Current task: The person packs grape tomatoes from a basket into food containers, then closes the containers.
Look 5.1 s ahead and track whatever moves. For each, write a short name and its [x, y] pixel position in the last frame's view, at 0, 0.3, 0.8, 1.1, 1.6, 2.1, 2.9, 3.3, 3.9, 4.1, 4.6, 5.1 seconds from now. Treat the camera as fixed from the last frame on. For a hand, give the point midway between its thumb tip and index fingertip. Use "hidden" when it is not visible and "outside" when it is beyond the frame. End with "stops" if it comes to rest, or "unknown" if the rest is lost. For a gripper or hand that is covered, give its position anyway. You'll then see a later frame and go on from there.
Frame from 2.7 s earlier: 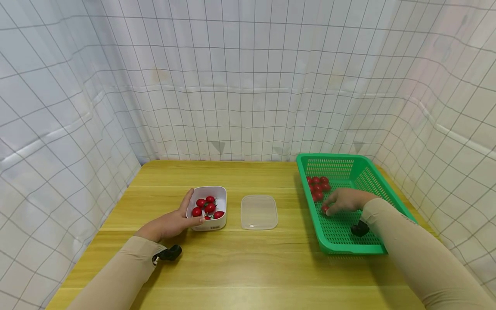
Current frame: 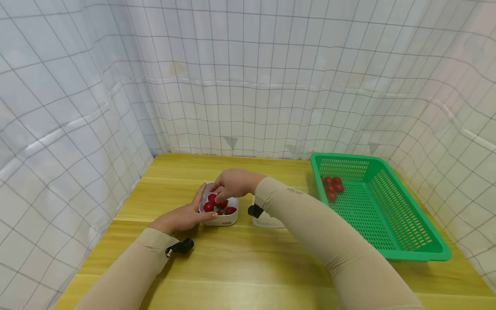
red grape tomato: [329, 197] [329, 197] [329, 197] [329, 197] [329, 197] [330, 198] [331, 204] stops
right hand: [206, 197] [209, 187] [274, 159] [312, 177] [322, 198] [319, 199] [320, 204] [320, 205] [322, 207] stops

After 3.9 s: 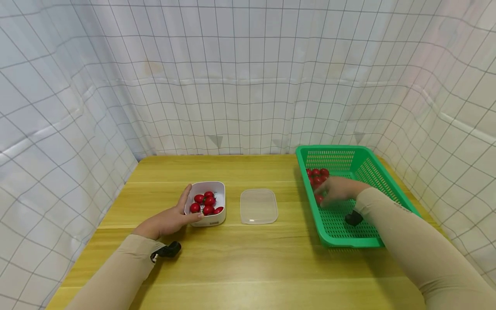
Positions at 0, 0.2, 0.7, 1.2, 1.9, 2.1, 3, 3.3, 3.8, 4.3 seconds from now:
red grape tomato: [319, 199] [319, 200] [319, 200] [319, 200] [319, 200] [320, 201] [325, 183] [323, 172] [299, 173] [248, 178]
right hand: [309, 201] [309, 202] [309, 202] [310, 202] [309, 203] [310, 204] [314, 187] [311, 177] [287, 177] [238, 183]

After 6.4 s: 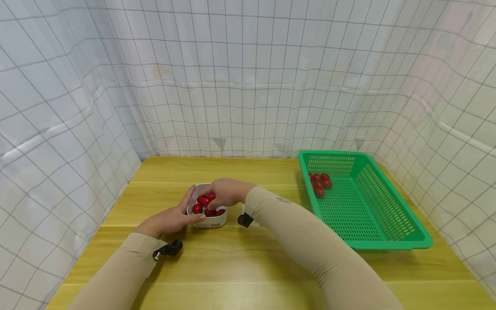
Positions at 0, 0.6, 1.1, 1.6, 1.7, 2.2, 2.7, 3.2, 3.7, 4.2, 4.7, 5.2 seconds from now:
right hand: [196, 205] [193, 198] [208, 168] [291, 162] [302, 167] [313, 192] [312, 196] stops

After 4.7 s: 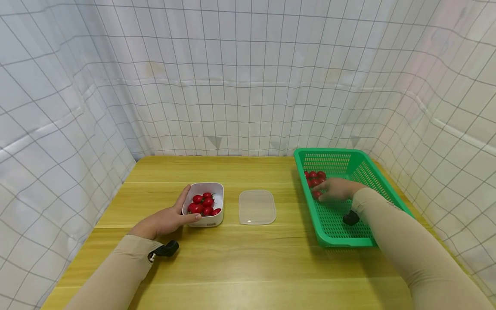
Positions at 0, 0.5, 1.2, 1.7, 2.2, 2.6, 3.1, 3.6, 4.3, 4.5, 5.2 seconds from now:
red grape tomato: [317, 195] [316, 195] [316, 195] [316, 195] [316, 195] [317, 195] [317, 196] [316, 175] [231, 180] [219, 183] [218, 202]

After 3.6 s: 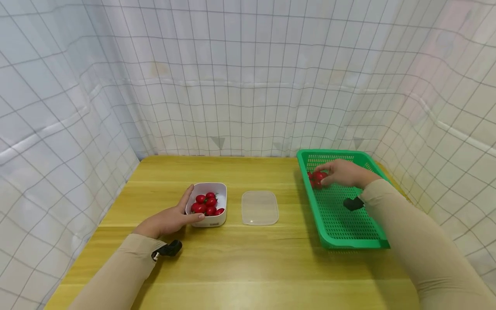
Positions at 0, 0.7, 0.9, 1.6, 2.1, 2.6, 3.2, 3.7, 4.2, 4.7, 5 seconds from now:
red grape tomato: [319, 177] [234, 180] [222, 183] [221, 202] stops
right hand: [308, 178] [224, 182] [212, 186] [205, 190] [221, 173] [275, 159] [315, 173] [318, 181] [318, 185] stops

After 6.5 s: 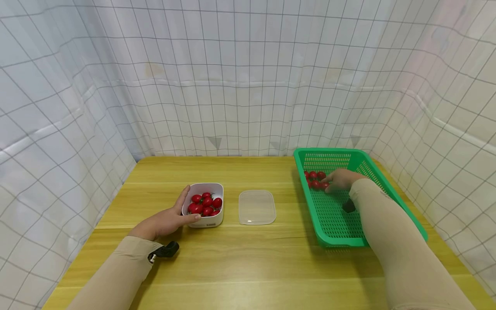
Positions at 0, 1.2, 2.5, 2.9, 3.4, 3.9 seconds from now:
red grape tomato: [324, 186] [325, 185] [325, 171] [292, 154] [224, 175] [210, 182]
right hand: [314, 186] [314, 187] [314, 172] [281, 157] [215, 178] [199, 185]

